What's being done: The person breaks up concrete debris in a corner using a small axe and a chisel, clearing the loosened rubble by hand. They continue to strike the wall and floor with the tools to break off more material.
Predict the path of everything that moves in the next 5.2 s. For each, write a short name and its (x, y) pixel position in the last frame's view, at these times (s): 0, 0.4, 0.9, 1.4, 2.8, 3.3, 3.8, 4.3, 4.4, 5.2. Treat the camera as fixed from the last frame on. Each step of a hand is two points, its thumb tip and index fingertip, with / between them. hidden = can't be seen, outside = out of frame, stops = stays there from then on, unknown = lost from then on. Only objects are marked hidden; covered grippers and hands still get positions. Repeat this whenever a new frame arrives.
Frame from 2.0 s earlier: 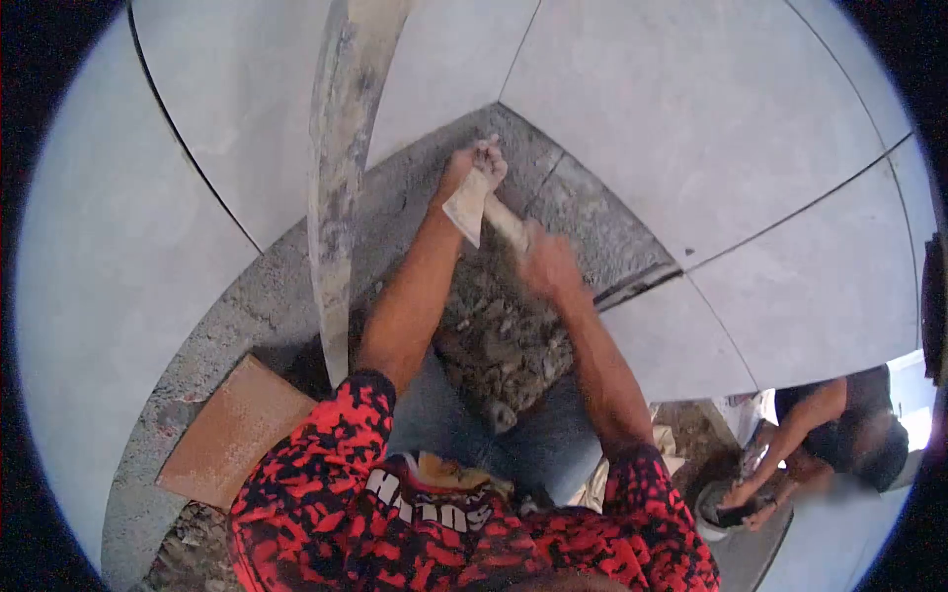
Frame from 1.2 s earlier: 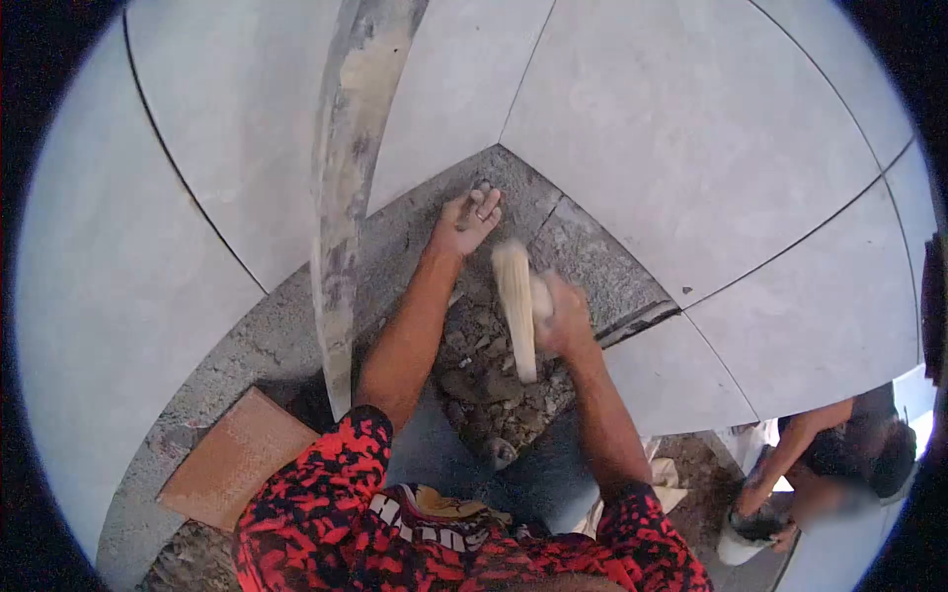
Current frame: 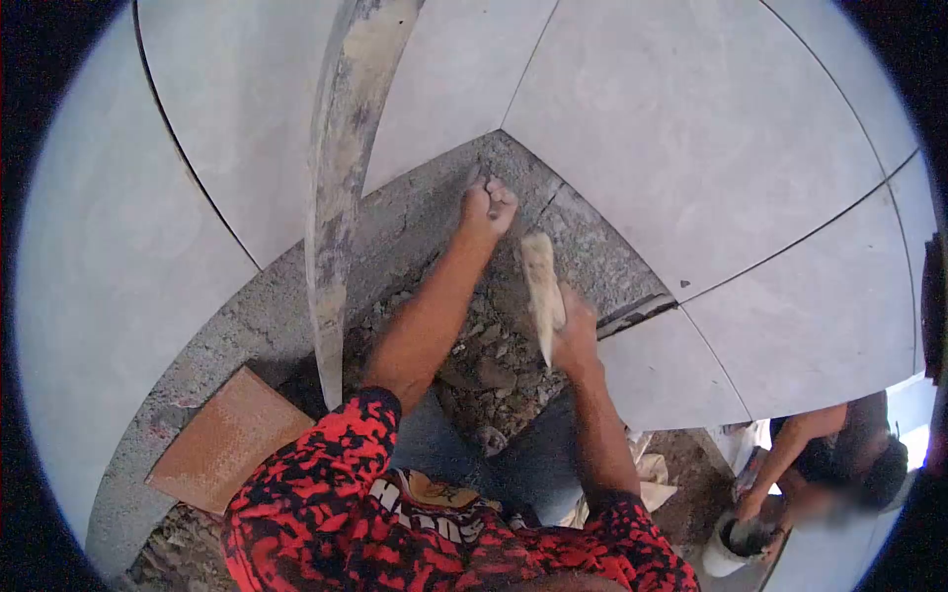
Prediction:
small axe with wooden handle: (548, 296) (575, 310) (563, 313) (598, 299) (521, 306) (551, 253) (593, 282) (523, 358) (516, 323) (522, 279)
metal chisel: (487, 189) (494, 195) (502, 202) (534, 173) (506, 188) (515, 190) (501, 214) stops
left hand: (480, 171)/(487, 170) (502, 238)/(500, 236) (494, 184)/(502, 190) (527, 162)/(538, 165) (501, 165)/(507, 172) (506, 169)/(514, 175) (511, 216)/(521, 223) (503, 187)/(512, 196) stops
right hand: (538, 315)/(548, 293) (556, 329)/(566, 325) (550, 332)/(560, 326) (563, 313)/(573, 303) (526, 288)/(537, 273) (546, 276)/(559, 267) (560, 299)/(571, 298) (523, 334)/(530, 319) (523, 314)/(534, 298) (539, 300)/(549, 281)

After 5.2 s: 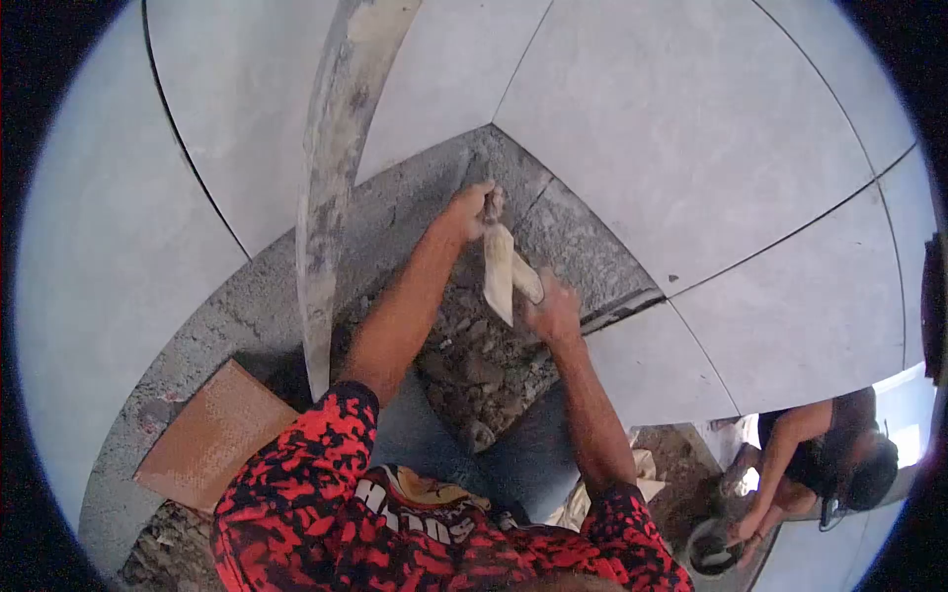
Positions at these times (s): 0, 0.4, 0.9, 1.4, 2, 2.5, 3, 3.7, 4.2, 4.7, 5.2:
small axe with wooden handle: (511, 271) (590, 276) (568, 293) (579, 342) (533, 269) (546, 293) (534, 344) (548, 340) (575, 309) (583, 296) (578, 289)
metal chisel: (492, 201) (510, 200) (495, 193) (501, 194) (509, 194) (495, 207) (489, 194) (498, 191) (521, 182) (525, 176) (509, 172)
left hand: (492, 178)/(496, 191) (522, 201)/(519, 205) (493, 183)/(511, 192) (498, 174)/(506, 184) (507, 173)/(516, 183) (503, 184)/(509, 197) (483, 197)/(493, 207) (497, 187)/(511, 192) (517, 166)/(531, 174) (517, 163)/(530, 169) (500, 163)/(518, 163)
right hand: (528, 292)/(538, 274) (560, 297)/(572, 294) (552, 315)/(565, 307) (554, 302)/(568, 295) (538, 288)/(546, 270) (531, 305)/(534, 300) (520, 361)/(524, 361) (536, 353)/(538, 349) (555, 323)/(563, 310) (555, 312)/(561, 303) (551, 309)/(557, 297)

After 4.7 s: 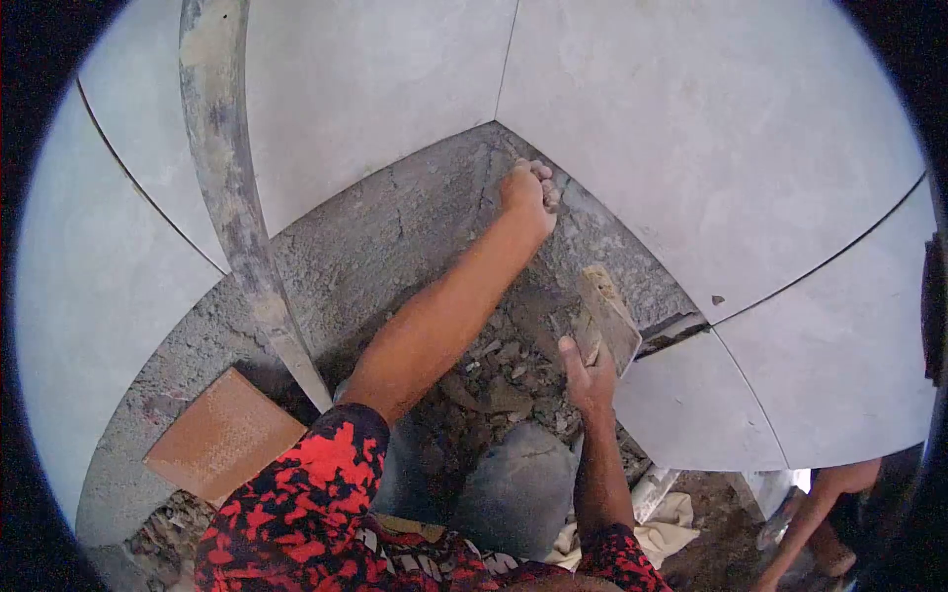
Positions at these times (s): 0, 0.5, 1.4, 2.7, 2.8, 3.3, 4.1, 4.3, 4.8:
small axe with wooden handle: (604, 323) (596, 314) (588, 395) (570, 318) (575, 331) (588, 357) (488, 258) (463, 335) (556, 307)
metal chisel: (533, 178) (513, 173) (500, 173) (493, 189) (488, 184) (491, 203) (477, 180) (479, 183) (515, 180)
left hand: (524, 163)/(539, 168) (503, 164)/(522, 161) (493, 154)/(504, 162) (491, 182)/(503, 191) (485, 183)/(493, 191) (490, 192)/(500, 191) (480, 172)/(496, 181) (483, 172)/(497, 180) (529, 187)/(536, 190)
right hand: (566, 342)/(579, 330) (558, 338)/(572, 323) (548, 324)/(547, 312) (559, 336)/(573, 319) (568, 361)/(578, 342) (566, 371)/(575, 371) (522, 307)/(528, 285) (502, 320)/(509, 304) (551, 331)/(564, 314)

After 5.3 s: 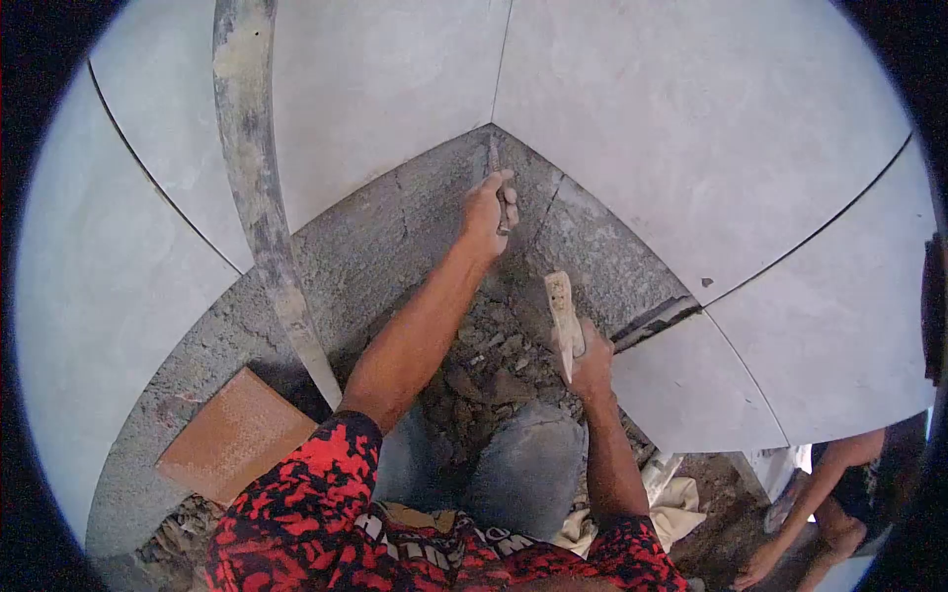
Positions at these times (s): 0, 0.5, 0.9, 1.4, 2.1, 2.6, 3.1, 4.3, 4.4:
small axe with wooden handle: (566, 323) (560, 314) (537, 238) (571, 282) (545, 237) (587, 268) (583, 291) (524, 340) (509, 231)
metal chisel: (498, 184) (494, 172) (499, 146) (499, 142) (501, 144) (470, 166) (481, 191) (479, 165) (475, 160)
left hand: (496, 174)/(510, 176) (489, 157)/(509, 156) (487, 130)/(500, 129) (487, 130)/(495, 128) (493, 135)/(501, 141) (469, 166)/(488, 172) (473, 182)/(495, 183) (473, 153)/(487, 158) (474, 159)/(486, 166)
right hand: (560, 335)/(576, 332) (555, 327)/(571, 323) (530, 264)/(553, 260) (522, 249)/(549, 241) (523, 242)/(540, 226) (526, 301)/(551, 295) (538, 318)/(558, 312) (513, 295)/(518, 273) (541, 266)/(547, 257)

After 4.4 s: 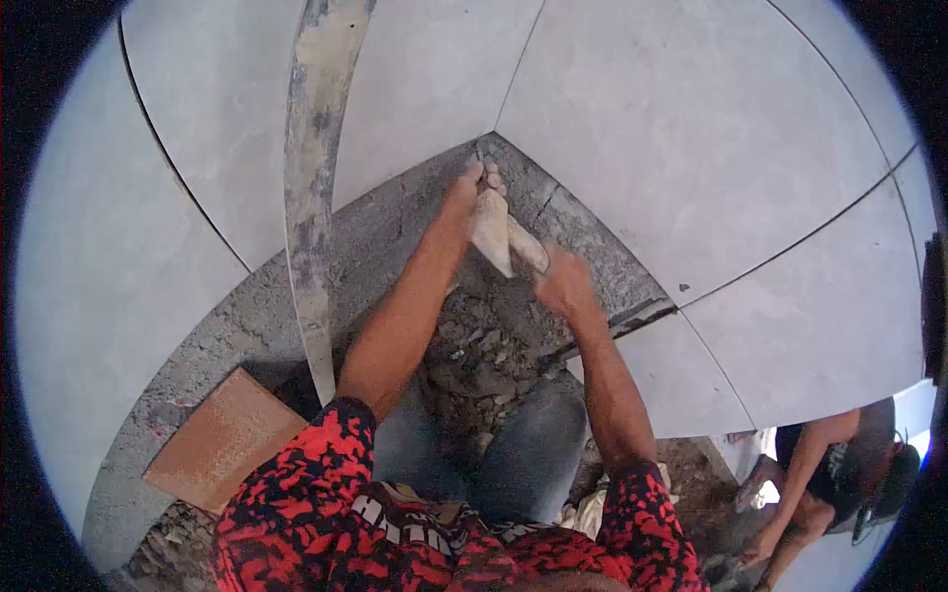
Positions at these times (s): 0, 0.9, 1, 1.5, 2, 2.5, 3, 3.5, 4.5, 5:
small axe with wooden handle: (511, 237) (537, 291) (540, 291) (537, 297) (572, 277) (570, 292) (573, 295) (542, 235) (537, 268) (472, 263)
metal chisel: (481, 169) (460, 187) (479, 236) (499, 192) (515, 170) (503, 195) (511, 183) (509, 179) (473, 190) (459, 187)
left hand: (480, 168)/(492, 175) (458, 178)/(478, 181) (495, 219)/(503, 230) (494, 183)/(516, 185) (507, 156)/(522, 162) (498, 182)/(514, 190) (500, 166)/(515, 172) (503, 169)/(519, 175) (473, 177)/(487, 184) (455, 173)/(463, 179)
right hand: (540, 270)/(545, 262) (537, 317)/(549, 298) (533, 316)/(548, 303) (532, 322)/(544, 310) (544, 269)/(556, 259) (546, 289)/(557, 290) (543, 279)/(554, 272) (545, 274)/(552, 264) (532, 291)/(544, 278) (510, 283)/(514, 262)

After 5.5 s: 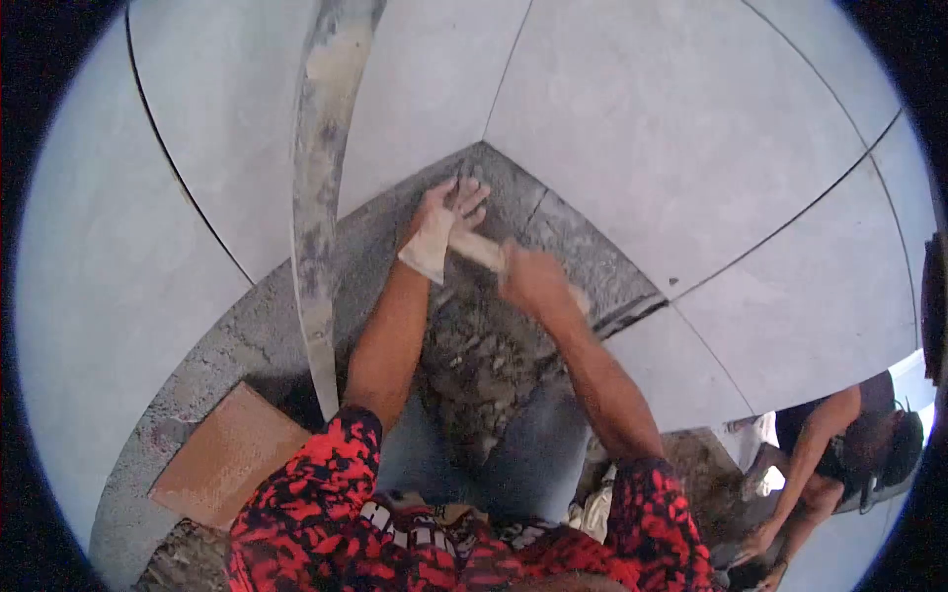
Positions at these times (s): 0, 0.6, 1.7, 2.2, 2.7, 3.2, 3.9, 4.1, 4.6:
small axe with wooden handle: (465, 247) (506, 306) (531, 339) (533, 296) (501, 231) (494, 209) (488, 204) (492, 197) (505, 234)
metal chisel: (455, 192) (446, 221) hidden (472, 353) (463, 379) (453, 407) (441, 396) stops
left hand: (449, 184)/(465, 183) (452, 220)/(443, 222) (498, 232)/(496, 229) (461, 359)/(454, 357) (431, 414)/(427, 409) (427, 417)/(429, 413) (417, 406)/(422, 401) stops
right hand: (509, 264)/(517, 252) (525, 333)/(531, 316) (552, 358)/(561, 343) (531, 334)/(545, 323) (504, 271)/(517, 254) (491, 241)/(503, 229) (479, 241)/(492, 231) (481, 238)/(494, 231) (496, 270)/(510, 254)

